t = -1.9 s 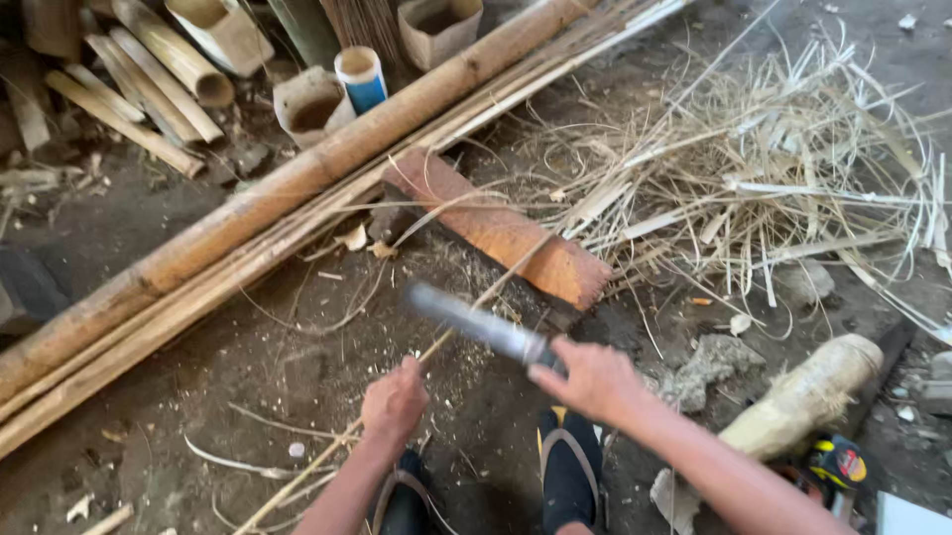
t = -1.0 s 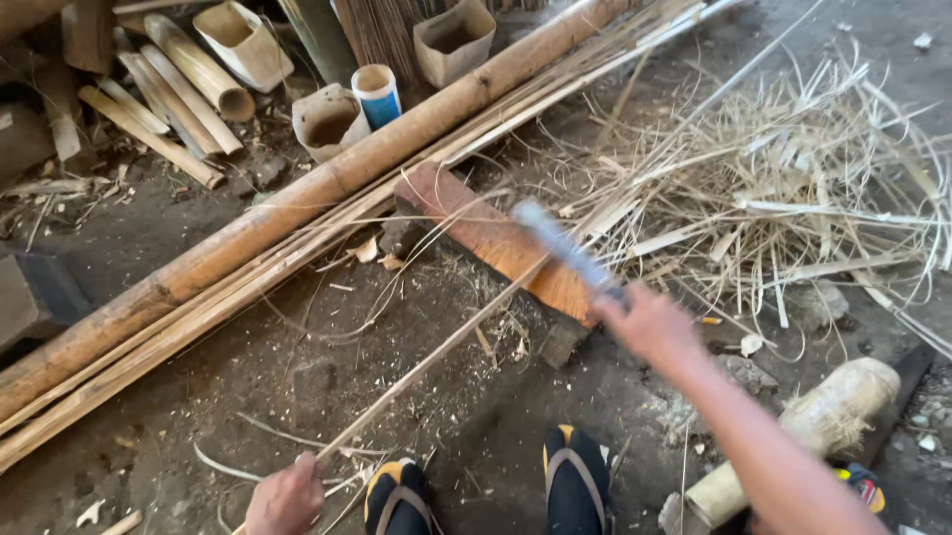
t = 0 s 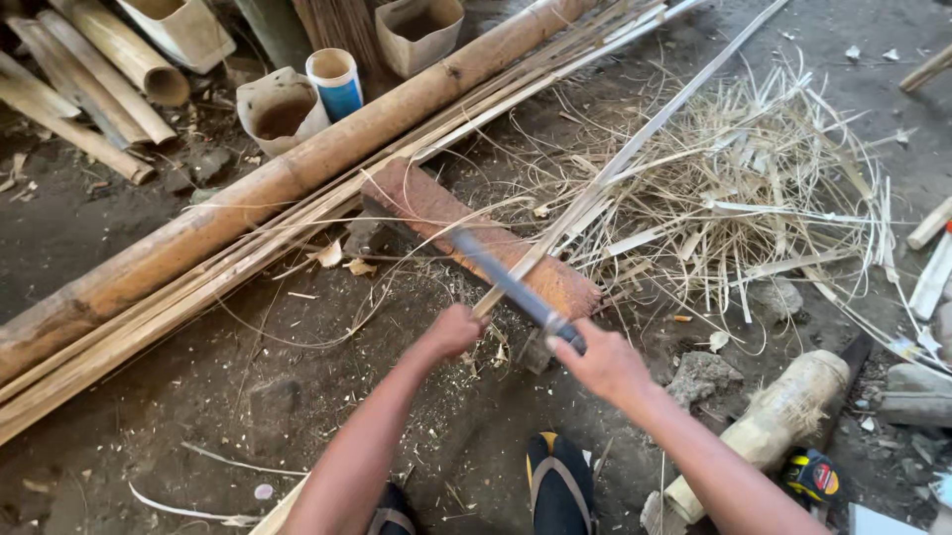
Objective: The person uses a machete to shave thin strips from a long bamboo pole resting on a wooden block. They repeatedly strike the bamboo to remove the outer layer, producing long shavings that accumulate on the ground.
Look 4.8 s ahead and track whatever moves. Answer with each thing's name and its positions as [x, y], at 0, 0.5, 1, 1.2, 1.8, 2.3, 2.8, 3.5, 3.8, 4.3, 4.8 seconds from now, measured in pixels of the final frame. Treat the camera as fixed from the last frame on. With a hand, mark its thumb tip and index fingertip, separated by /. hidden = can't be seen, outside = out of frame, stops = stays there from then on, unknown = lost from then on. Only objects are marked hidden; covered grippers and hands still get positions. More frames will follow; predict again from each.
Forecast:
machete with dark handle: [524, 296] [505, 315] [592, 248] [548, 278] [502, 347] [569, 274] [477, 363] [513, 318] [492, 350] [490, 360] [473, 362]
long thin bamboo strip: [498, 293] [425, 353] [428, 349] [429, 356] [432, 354] [425, 341] [418, 357] [412, 360] [417, 352] [410, 364] [415, 369]
left hand: [486, 320]/[478, 330] [367, 423]/[357, 433] [293, 493]/[279, 502] [340, 447]/[328, 457] [318, 458]/[302, 471] [331, 420]/[315, 420] [401, 385]/[389, 392] [358, 423]/[350, 422] [335, 435]/[325, 438] [332, 442]/[324, 444] [391, 403]/[385, 409]
right hand: [558, 339]/[577, 331] [543, 362]/[565, 334] [603, 292]/[625, 284] [581, 325]/[604, 324] [552, 377]/[569, 357] [592, 318]/[617, 322] [519, 409]/[538, 388] [559, 355]/[581, 342] [544, 374]/[556, 340] [548, 384]/[560, 351] [521, 391]/[542, 374]

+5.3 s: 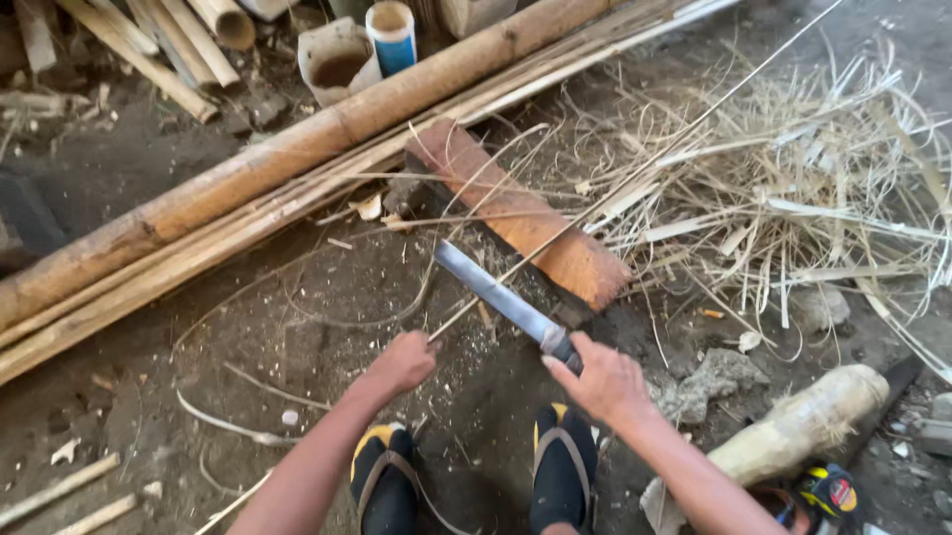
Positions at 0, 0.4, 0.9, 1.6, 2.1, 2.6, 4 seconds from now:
machete with dark handle: [513, 308] [595, 251] [585, 254] [596, 273] [592, 267] [605, 260] [582, 259]
long thin bamboo strip: [446, 325] [437, 322] [433, 322] [455, 321] [451, 315] [436, 321] [420, 336]
left hand: [432, 346]/[423, 355] [380, 371]/[370, 380] [331, 411]/[317, 427] [444, 327]/[439, 319] [422, 342]/[410, 346] [357, 378]/[349, 383] [336, 395]/[326, 409]
right hand: [538, 370]/[563, 362] [604, 305]/[627, 308] [601, 308]/[631, 308] [606, 328]/[632, 327] [616, 326]/[641, 325] [627, 306]/[655, 309] [612, 313]/[636, 310]

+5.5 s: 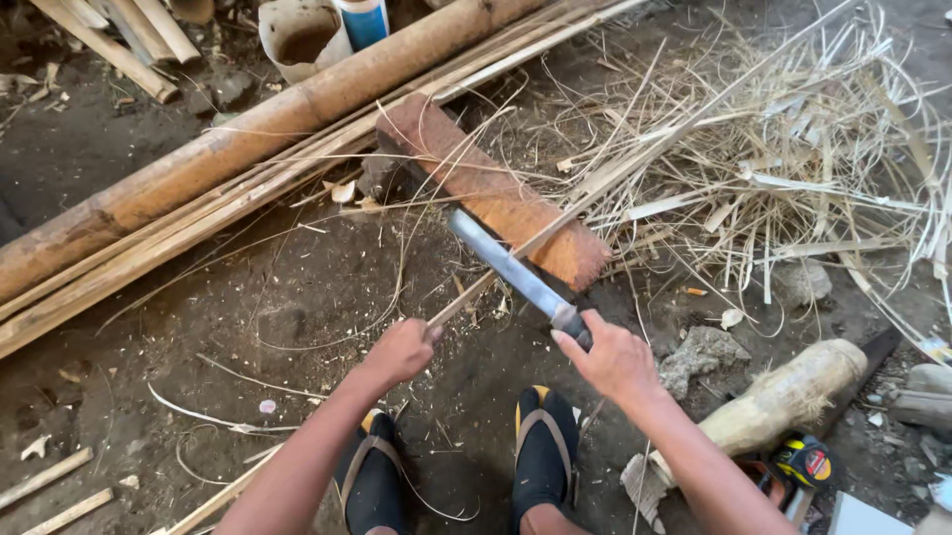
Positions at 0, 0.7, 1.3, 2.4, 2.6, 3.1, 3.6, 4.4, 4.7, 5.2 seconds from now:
machete with dark handle: [524, 281] [488, 325] [489, 313] [619, 222] [516, 270] [606, 223] [521, 282] [559, 254] [577, 250] [485, 314]
long thin bamboo strip: [434, 322] [398, 333] [412, 322] [381, 335] [389, 324] [355, 326] [388, 333] [375, 344] [374, 344] [370, 357]
left hand: [438, 328]/[425, 344] [350, 371]/[332, 395] [420, 321]/[411, 329] [296, 399]/[294, 398] [318, 377]/[306, 389] [295, 370]/[291, 393] [450, 295]/[445, 298] [294, 401]/[295, 402] [357, 363]/[357, 359] [404, 338]/[400, 331]
right hand: [544, 349]/[572, 339] [543, 356]/[565, 337] [524, 373]/[547, 350] [617, 273]/[646, 280] [548, 324]/[579, 312] [625, 272]/[650, 282] [559, 332]/[588, 317] [588, 310]/[615, 307] [600, 302]/[624, 312] [517, 368]/[545, 355]

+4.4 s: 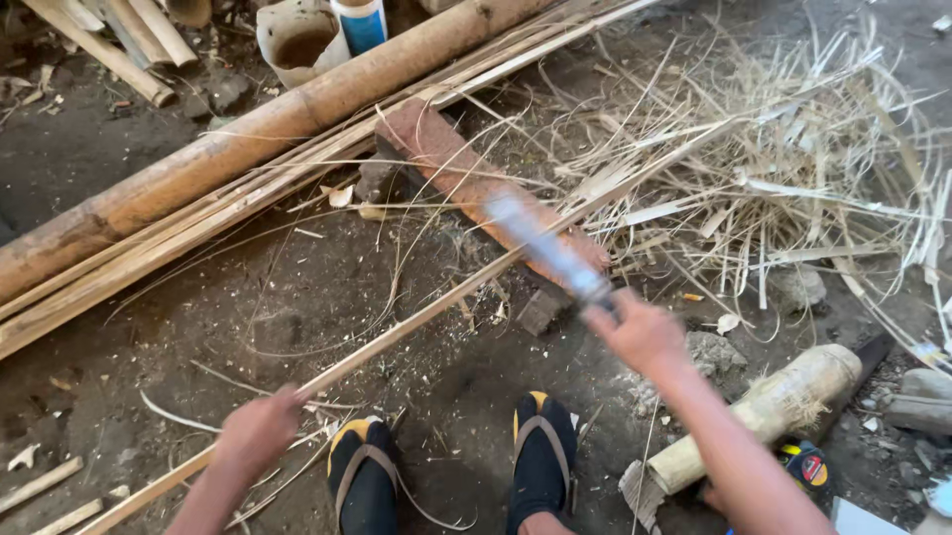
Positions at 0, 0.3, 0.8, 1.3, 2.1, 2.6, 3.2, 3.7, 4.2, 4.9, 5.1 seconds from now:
machete with dark handle: [556, 259] [574, 255] [482, 320] [539, 259] [471, 324] [535, 279] [634, 232] [480, 313] [477, 340] [590, 244] [591, 250]
left hand: [289, 407]/[290, 408] [353, 368]/[353, 364] [401, 343]/[396, 336] [366, 365]/[360, 361] [394, 328]/[385, 328] [361, 357]/[359, 356] [319, 388]/[318, 382] [407, 339]/[401, 342] [334, 381]/[330, 377] [296, 413]/[293, 409] [363, 361]/[348, 364]
right hand: [585, 315]/[612, 312] [598, 308]/[620, 317] [514, 373]/[543, 360] [559, 321]/[586, 320] [509, 370]/[536, 353] [553, 343]/[583, 326] [643, 284]/[670, 290] [519, 360]/[543, 344] [530, 367]/[556, 349] [604, 303]/[632, 309] [610, 306]/[638, 304]

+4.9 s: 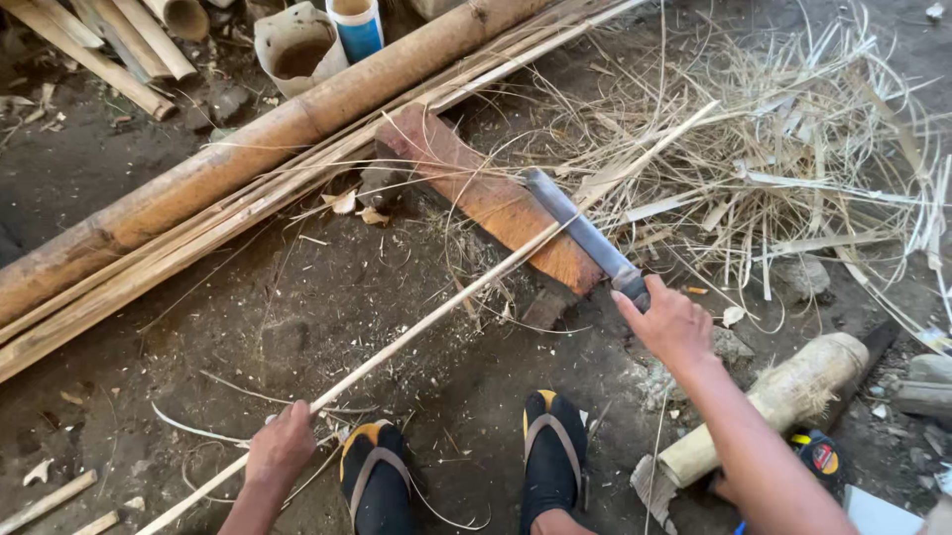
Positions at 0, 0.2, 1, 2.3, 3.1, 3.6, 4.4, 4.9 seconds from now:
machete with dark handle: [592, 242] [593, 248] [559, 280] [517, 323] [496, 328] [694, 220] [497, 319] [606, 229]
long thin bamboo strip: [379, 358] [385, 345] [391, 348] [387, 355] [385, 348] [348, 366] [362, 368] [355, 363]
left hand: [305, 421]/[301, 417] [369, 367]/[355, 369] [380, 362]/[373, 364] [380, 366]/[370, 377] [405, 339]/[392, 348] [330, 380]/[316, 396] [391, 350]/[384, 354] [333, 384]/[325, 386]
right hand: [608, 300]/[636, 305] [614, 303]/[641, 300] [590, 330]/[616, 315] [567, 350]/[590, 334] [539, 365]/[562, 340] [687, 264]/[705, 287] [535, 362]/[565, 349] [618, 283]/[640, 296]

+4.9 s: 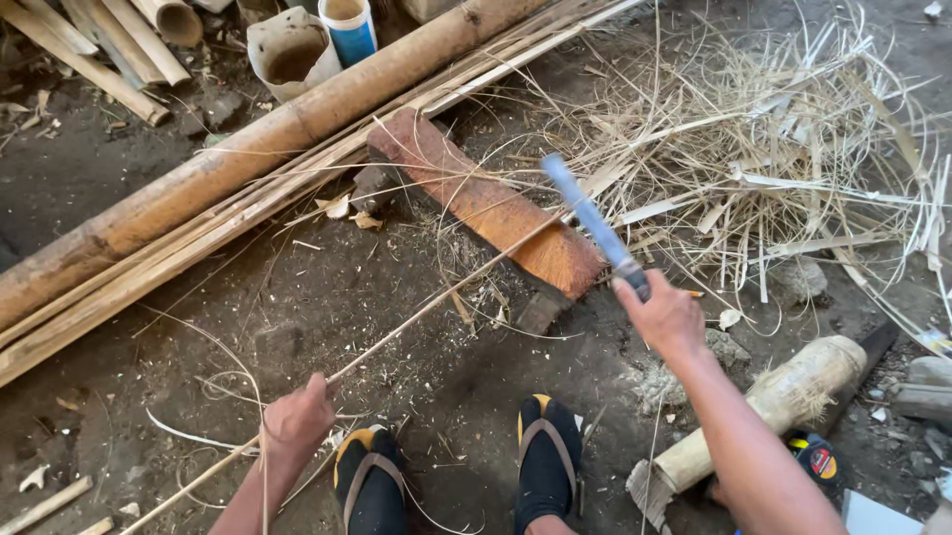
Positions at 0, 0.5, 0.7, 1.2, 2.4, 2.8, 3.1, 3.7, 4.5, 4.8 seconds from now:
machete with dark handle: [599, 232] [633, 222] [624, 264] [604, 303] stops
long thin bamboo strip: [350, 367] [352, 357] [318, 352] [196, 472] outside outside outside outside outside hidden
handful of thin bamboo shavings: hidden hidden hidden hidden [245, 429] [245, 429] [247, 431] [246, 426] [436, 238] [514, 178]
left hand: [328, 388]/[320, 390] [313, 392]/[300, 398] [326, 359]/[311, 360] [315, 402]/[298, 407] outside outside [126, 438]/[107, 425] [226, 392]/[227, 384] [437, 254]/[438, 232] [464, 254]/[461, 207]
right hand: [612, 286]/[635, 299] [638, 269]/[661, 286] [611, 302]/[628, 314] [491, 324]/[476, 287] outside [254, 491]/[250, 467] [262, 422]/[268, 397] [318, 487]/[287, 432] [507, 248]/[497, 242] [570, 195]/[583, 152]

